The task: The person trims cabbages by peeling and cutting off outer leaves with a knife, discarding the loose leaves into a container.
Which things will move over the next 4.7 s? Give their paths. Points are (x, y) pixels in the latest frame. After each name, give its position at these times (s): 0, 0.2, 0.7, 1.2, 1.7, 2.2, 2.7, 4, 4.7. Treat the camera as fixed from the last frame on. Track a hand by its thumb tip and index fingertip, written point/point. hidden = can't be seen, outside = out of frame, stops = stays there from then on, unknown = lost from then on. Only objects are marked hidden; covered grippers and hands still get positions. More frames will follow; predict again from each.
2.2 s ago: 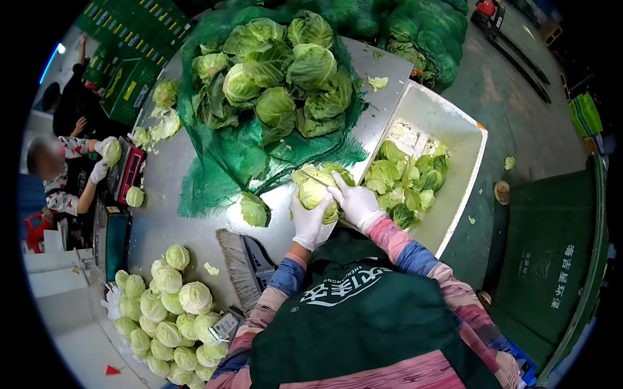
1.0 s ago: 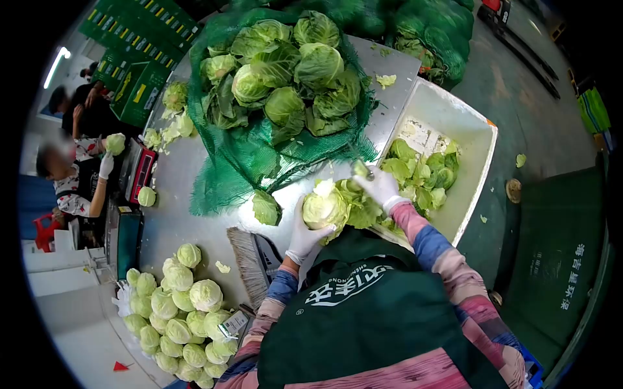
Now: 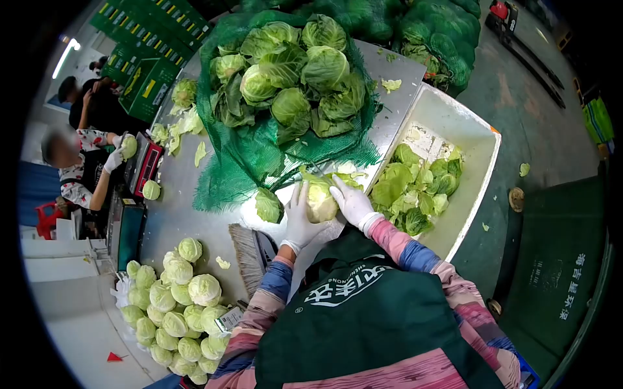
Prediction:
knife: (320, 182) (315, 187) (305, 189) (309, 177) (306, 180) (304, 183) (300, 195) (341, 175) (334, 177)
pale green cabbage: (320, 201) (316, 198) (311, 197) (313, 193) (314, 200) (310, 213) (304, 218) (330, 201) (335, 187)
left hand: (330, 222)/(305, 183) (329, 215)/(301, 179) (328, 211)/(294, 187) (330, 205)/(296, 183) (325, 218)/(293, 192) (317, 234)/(293, 202) (318, 228)/(293, 206) (335, 216)/(314, 193) (347, 207)/(321, 182)
right hand: (331, 190)/(335, 174) (325, 199)/(330, 176) (319, 197)/(322, 173) (320, 189)/(325, 169) (326, 168)/(330, 165) (310, 202)/(317, 182) (308, 214)/(316, 201) (343, 185)/(347, 184) (343, 191)/(356, 175)

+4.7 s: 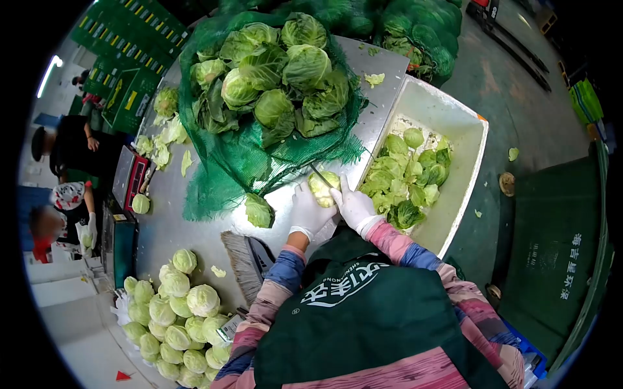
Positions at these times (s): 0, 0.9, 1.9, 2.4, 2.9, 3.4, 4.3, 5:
knife: (322, 177) (352, 169) (305, 187) (321, 180) (349, 179) (351, 181) (355, 186) hidden
pale green cabbage: (324, 189) (318, 210) (301, 207) (298, 214) (219, 221) (134, 235) stops
pale green cabbage: (239, 88) (239, 88) (239, 88) (239, 88) (239, 88) (239, 88) (323, 189) (329, 195)
left hand: (338, 207)/(310, 184) (326, 228)/(299, 198) (310, 215)/(290, 198) (272, 211)/(305, 201) (207, 232)/(229, 212) (217, 129)/(236, 130) (333, 196)/(310, 170) (336, 212)/(309, 179)
right hand: (332, 191)/(345, 173) (350, 182)/(357, 178) (321, 198)/(324, 189) (315, 192)/(316, 168) (356, 195)/(361, 192) (355, 185)/(355, 191) (357, 192)/(362, 188) (350, 183)/(354, 183)

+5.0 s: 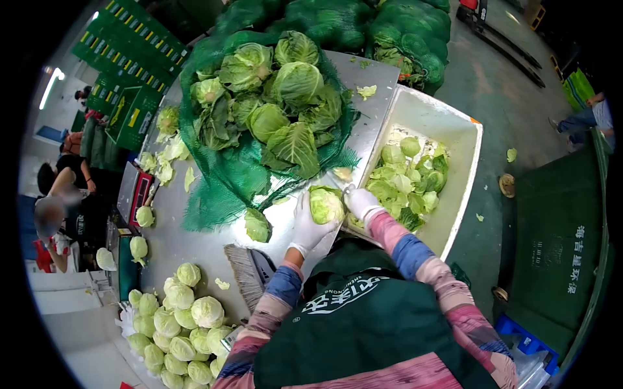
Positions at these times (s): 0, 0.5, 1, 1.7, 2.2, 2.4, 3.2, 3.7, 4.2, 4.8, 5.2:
knife: hidden hidden hidden (314, 198) (327, 189) (332, 186) (351, 173) (304, 194) (302, 185) (311, 181) (305, 191)
pale green cabbage: (326, 205) (310, 215) (312, 231) (313, 208) (316, 217) (305, 218) (298, 213) (299, 197) (297, 203) (300, 198) (303, 193)
left hand: (334, 222)/(306, 190) (322, 237)/(297, 208) (321, 251)/(297, 217) (328, 228)/(302, 195) (325, 236)/(297, 210) (318, 235)/(282, 207) (314, 231)/(283, 215) (317, 215)/(285, 191) (315, 222)/(287, 198) (317, 225)/(288, 191) (320, 214)/(297, 183)
right hand: (346, 193)/(351, 193) (325, 215)/(327, 199) (336, 197)/(340, 196) (324, 213)/(330, 192) (366, 184)/(365, 176) (346, 196)/(359, 174) (354, 183)/(356, 170) (316, 209)/(322, 185) (303, 207)/(318, 180) (320, 198)/(328, 186) (319, 200)/(324, 176)

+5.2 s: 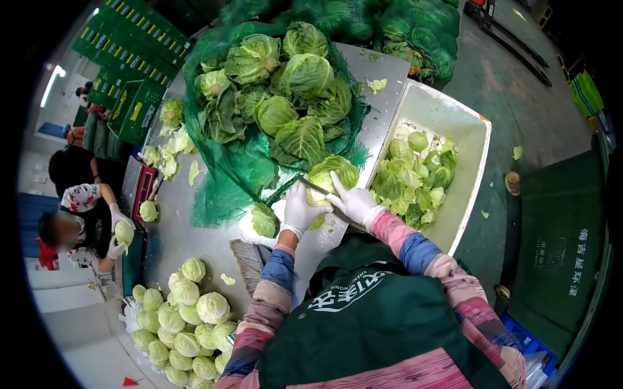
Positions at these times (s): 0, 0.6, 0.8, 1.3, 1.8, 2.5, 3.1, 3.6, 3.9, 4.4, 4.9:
knife: (314, 187) (315, 178) (310, 179) (349, 171) (351, 174) (356, 181) (345, 183) (341, 205) (354, 207) (379, 184) (360, 191)
pale green cabbage: (318, 193) (309, 200) (313, 204) (309, 214) (304, 212) (318, 205) (255, 217) (143, 229) stops
green veined cabbage: (308, 76) (308, 76) (308, 76) (308, 76) (308, 76) (308, 76) (308, 76) (308, 76) (310, 75) (338, 172) (338, 188)
left hand: (329, 211)/(306, 178) (325, 210)/(298, 186) (328, 216)/(302, 188) (314, 231)/(296, 199) (296, 209)/(299, 198) (292, 198)/(324, 190) (248, 216)/(258, 207) (250, 130)/(251, 128) (318, 65)/(291, 67) (350, 192)/(317, 152) (345, 205)/(318, 174)
right hand: (329, 196)/(334, 172) (320, 205)/(336, 159) (316, 200)/(328, 180) (348, 186)/(357, 180) (372, 179)/(381, 172) (343, 189)/(345, 186) (347, 202)/(351, 189) (347, 222)/(351, 221) (365, 227)/(365, 218) (377, 187)/(381, 180) (363, 199)/(369, 195)

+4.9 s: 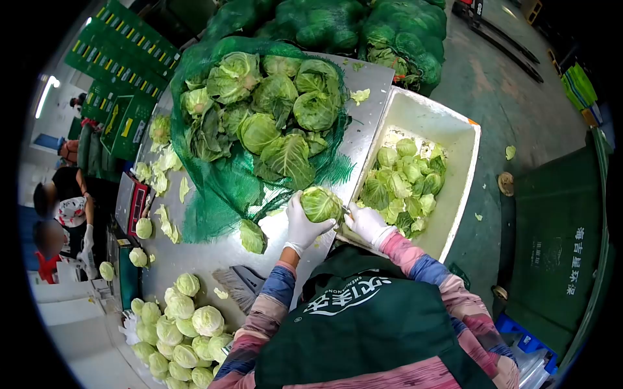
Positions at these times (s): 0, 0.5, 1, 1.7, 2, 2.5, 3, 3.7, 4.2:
knife: (343, 207) (331, 213) (377, 188) (371, 187) (369, 186) (351, 187) (331, 187) hidden hidden
green veined cabbage: (320, 205) (307, 224) (313, 226) (314, 222) (313, 223) (313, 232) (321, 207) (315, 220) (291, 221)
left hand: (328, 222)/(300, 192) (313, 244)/(282, 216) (312, 230)/(296, 221) (306, 233)/(279, 220) (324, 228)/(287, 210) (318, 251)/(293, 219) (332, 222)/(306, 197) (316, 240)/(295, 208) (276, 224)/(284, 215)
right hand: (346, 216)/(352, 211) (328, 225)/(326, 204) (364, 200)/(373, 178) (334, 211)/(339, 202) (364, 193)/(375, 185) (355, 204)/(361, 201) (340, 203)/(340, 193) (350, 201)/(356, 198) (332, 218)/(352, 186)

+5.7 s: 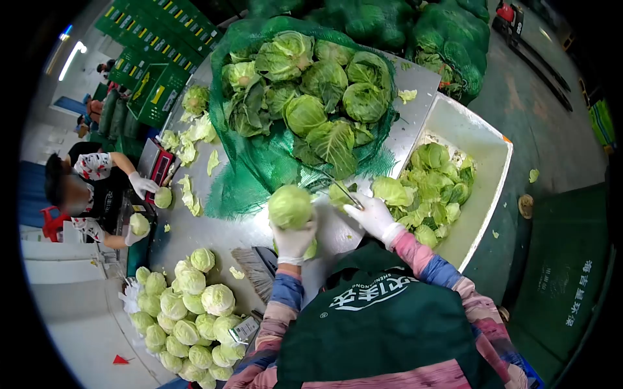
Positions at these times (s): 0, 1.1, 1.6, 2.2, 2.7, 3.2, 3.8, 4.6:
knife: (345, 192) (414, 191) (379, 200) hidden hidden (408, 199) (388, 181) (338, 202)
green veined cabbage: (290, 207) (155, 210) stops
round leafy green cabbage: (305, 115) (305, 125) (360, 205) (363, 204) (352, 228) (351, 218) (344, 228) (341, 222)
left hand: (269, 213)/(294, 200) (317, 126)/(287, 118) (373, 224)/(343, 191) (375, 220)/(343, 189) (364, 249)/(326, 223) (354, 222)/(336, 205) (344, 238)/(327, 215) (347, 223)/(326, 215)
right hand: (346, 208)/(349, 194) (416, 209)/(421, 198) (385, 223)/(388, 213) (384, 219)/(386, 212) (380, 224)/(381, 214) (397, 213)/(403, 189) (391, 193)/(390, 179) (365, 221)/(352, 191)

